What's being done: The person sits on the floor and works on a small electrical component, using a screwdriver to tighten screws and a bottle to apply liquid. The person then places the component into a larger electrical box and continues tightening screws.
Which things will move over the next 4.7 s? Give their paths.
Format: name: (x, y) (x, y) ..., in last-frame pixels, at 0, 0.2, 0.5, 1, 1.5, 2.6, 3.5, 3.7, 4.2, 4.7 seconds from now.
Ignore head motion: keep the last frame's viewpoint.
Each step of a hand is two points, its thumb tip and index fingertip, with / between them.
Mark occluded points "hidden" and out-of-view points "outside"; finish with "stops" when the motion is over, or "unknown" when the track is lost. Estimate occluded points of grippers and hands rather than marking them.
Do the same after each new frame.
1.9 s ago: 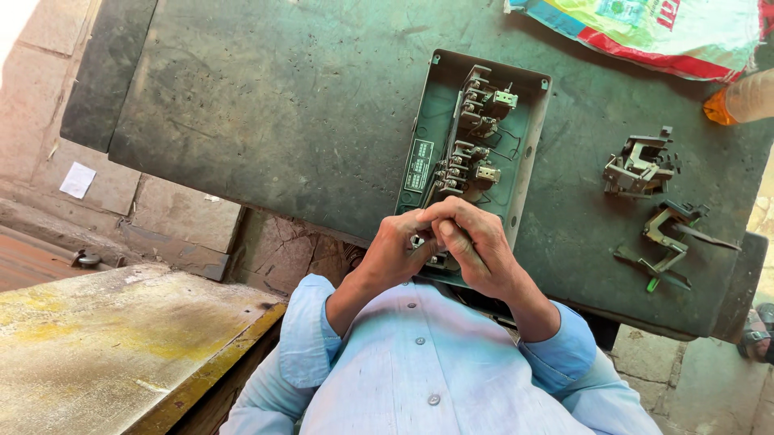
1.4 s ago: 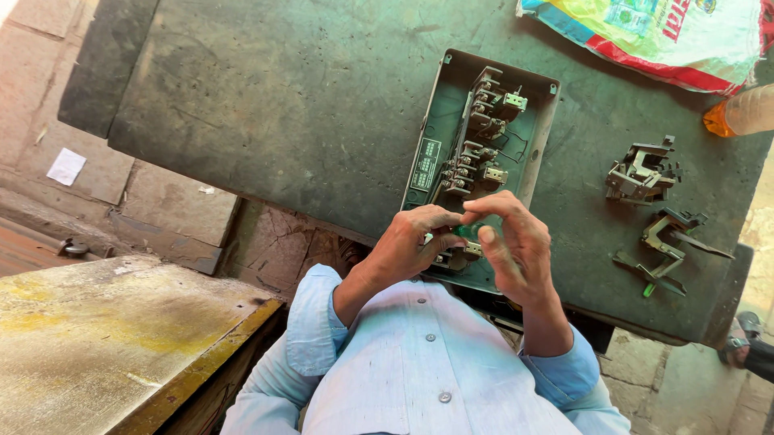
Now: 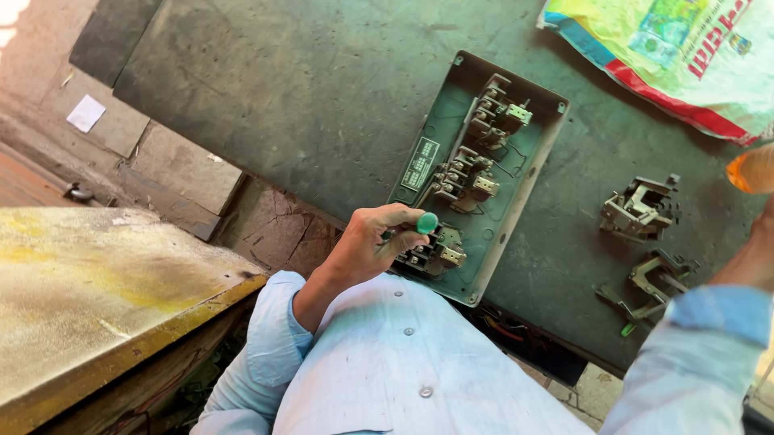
green-handled screwdriver: (424, 225) (421, 222) (409, 223) (396, 219) (402, 221) (405, 219) stops
plastic bottle with blue cap and orange liquid: (755, 169) (738, 176) (579, 225) (566, 236) (571, 236) (577, 231) (569, 229) (564, 235) (547, 246) (548, 248)
left hand: (424, 237)/(431, 218) (421, 238)/(427, 219) (410, 239)/(417, 220) (400, 236)/(406, 218) (405, 238)/(413, 219) (409, 238)/(417, 219) stops

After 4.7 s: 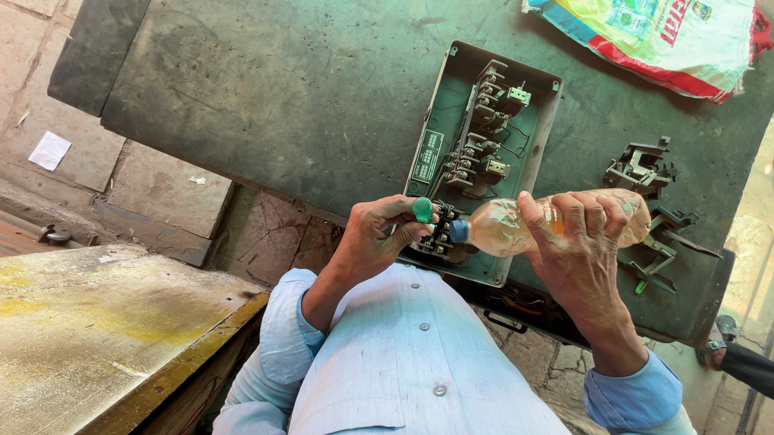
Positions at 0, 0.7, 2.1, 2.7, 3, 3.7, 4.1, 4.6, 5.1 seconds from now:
green-handled screwdriver: (422, 211) (420, 211) (424, 212) (422, 215) (423, 215) (440, 208) hidden hidden hidden
plastic bottle with blue cap and orange liquid: (554, 224) (560, 222) (560, 224) (616, 177) (661, 119) (643, 143) stops
left hand: (427, 229)/(432, 209) (425, 229)/(430, 209) (429, 230)/(433, 211) (427, 228)/(434, 210) (427, 230)/(434, 212) (440, 225)/(444, 206) (441, 250)/(449, 230) (453, 243)/(467, 228) (456, 239)/(470, 229)
right hand: (521, 247)/(523, 199) (531, 245)/(524, 198) (536, 241)/(523, 200) (573, 188)/(623, 156) (617, 116)/(693, 100) (666, 160)/(740, 162) (460, 246)/(442, 220) (516, 219)/(503, 200) (512, 219)/(493, 202)

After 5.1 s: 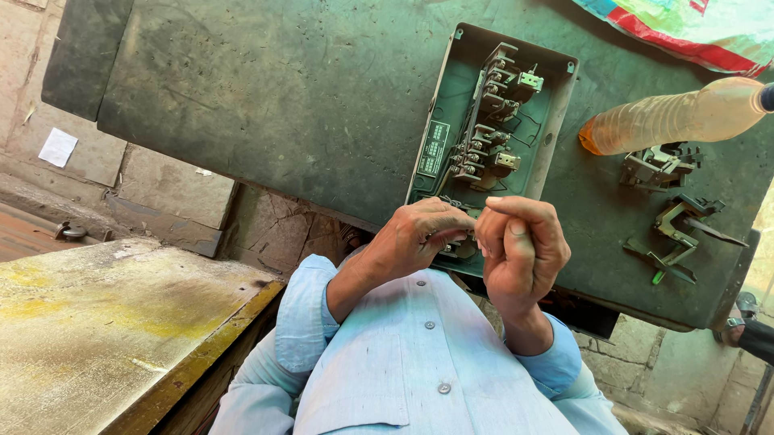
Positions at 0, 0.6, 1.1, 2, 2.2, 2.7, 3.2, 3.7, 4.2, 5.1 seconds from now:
left hand: (461, 235)/(474, 225) (458, 228)/(469, 219) (459, 232)/(468, 219) (465, 249)/(467, 237) (461, 244)/(469, 232) (468, 240)/(480, 222) (473, 235)/(485, 210) (469, 245)/(479, 219) (470, 247)/(472, 220) (464, 245)/(468, 228)
right hand: (517, 220)/(496, 203) (500, 208)/(479, 192) (484, 206)/(461, 194) (479, 233)/(458, 229) (484, 231)/(465, 222) (489, 233)/(481, 221) (479, 224)/(478, 224) (494, 244)/(495, 238) (482, 252)/(488, 252) (479, 244)/(471, 247)

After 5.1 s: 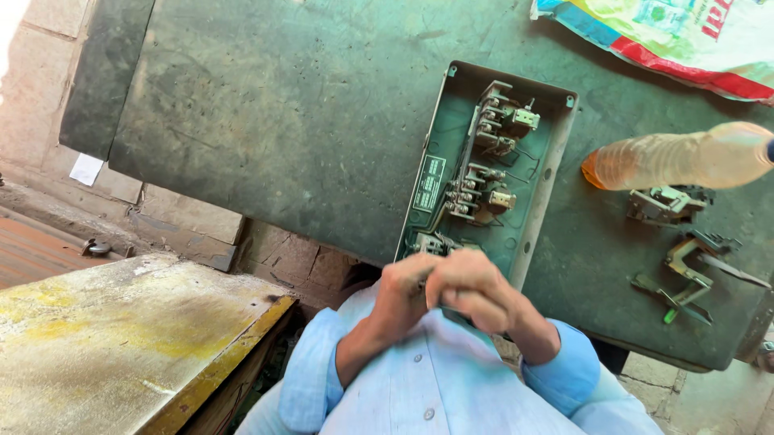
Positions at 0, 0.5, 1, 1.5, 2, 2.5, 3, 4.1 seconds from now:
left hand: (444, 287)/(447, 271) (435, 281)/(442, 276) (440, 281)/(443, 278) (442, 282)/(447, 277) (445, 279)/(450, 273) (444, 280)/(447, 274) (445, 277)/(448, 277) (439, 265)/(445, 251)
right hand: (448, 299)/(440, 302) (443, 291)/(425, 299) (447, 287)/(429, 284) (468, 276)/(446, 271) (453, 266)/(431, 273) (431, 281)/(411, 293) (474, 265)/(452, 261) (541, 289)/(509, 284)

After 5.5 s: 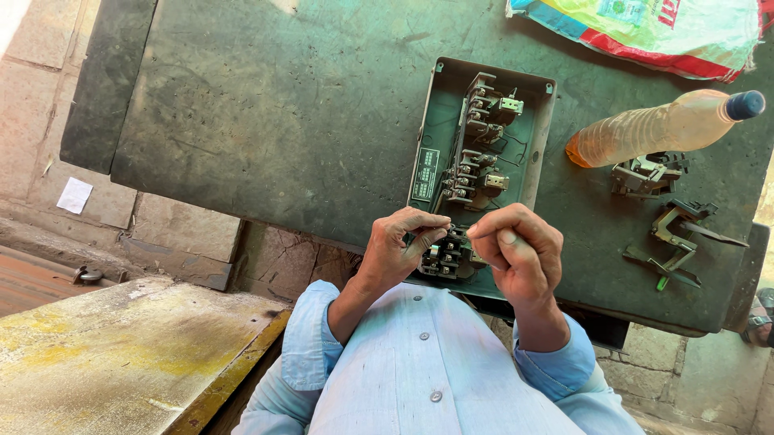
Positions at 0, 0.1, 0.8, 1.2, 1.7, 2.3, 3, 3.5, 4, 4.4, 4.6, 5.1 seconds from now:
right hand: (507, 232)/(479, 230) (504, 232)/(476, 229) (513, 235)/(485, 231) (509, 234)/(481, 229) (503, 229)/(477, 223) (473, 216)/(448, 215) (465, 248)/(441, 252) (463, 239)/(438, 236) (453, 253)/(431, 255) (463, 241)/(441, 241) (467, 242)/(448, 241) (453, 253)/(441, 247)

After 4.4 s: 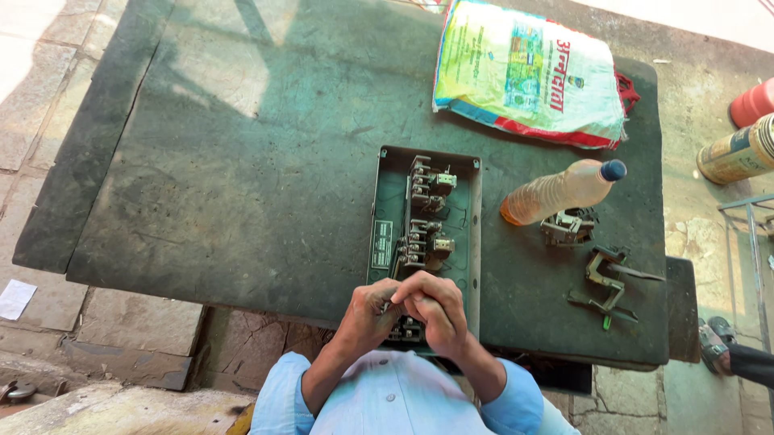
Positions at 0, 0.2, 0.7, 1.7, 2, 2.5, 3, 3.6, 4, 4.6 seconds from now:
left hand: (403, 305)/(410, 292) (404, 308)/(408, 298) (410, 307)/(411, 301) (409, 314)/(412, 297) (416, 302)/(418, 281) (414, 304)/(419, 282) (405, 306)/(401, 285) (414, 331)/(411, 307) (416, 326)/(416, 311) (426, 308)/(431, 288)
right hand: (416, 295)/(397, 298) (421, 296)/(403, 298) (411, 308)/(398, 304) (408, 326)/(409, 323) (423, 296)/(416, 292) (420, 296)/(412, 292) (438, 291)/(422, 289) (427, 303)/(410, 307) (423, 304)/(414, 310) (437, 332)/(439, 329)

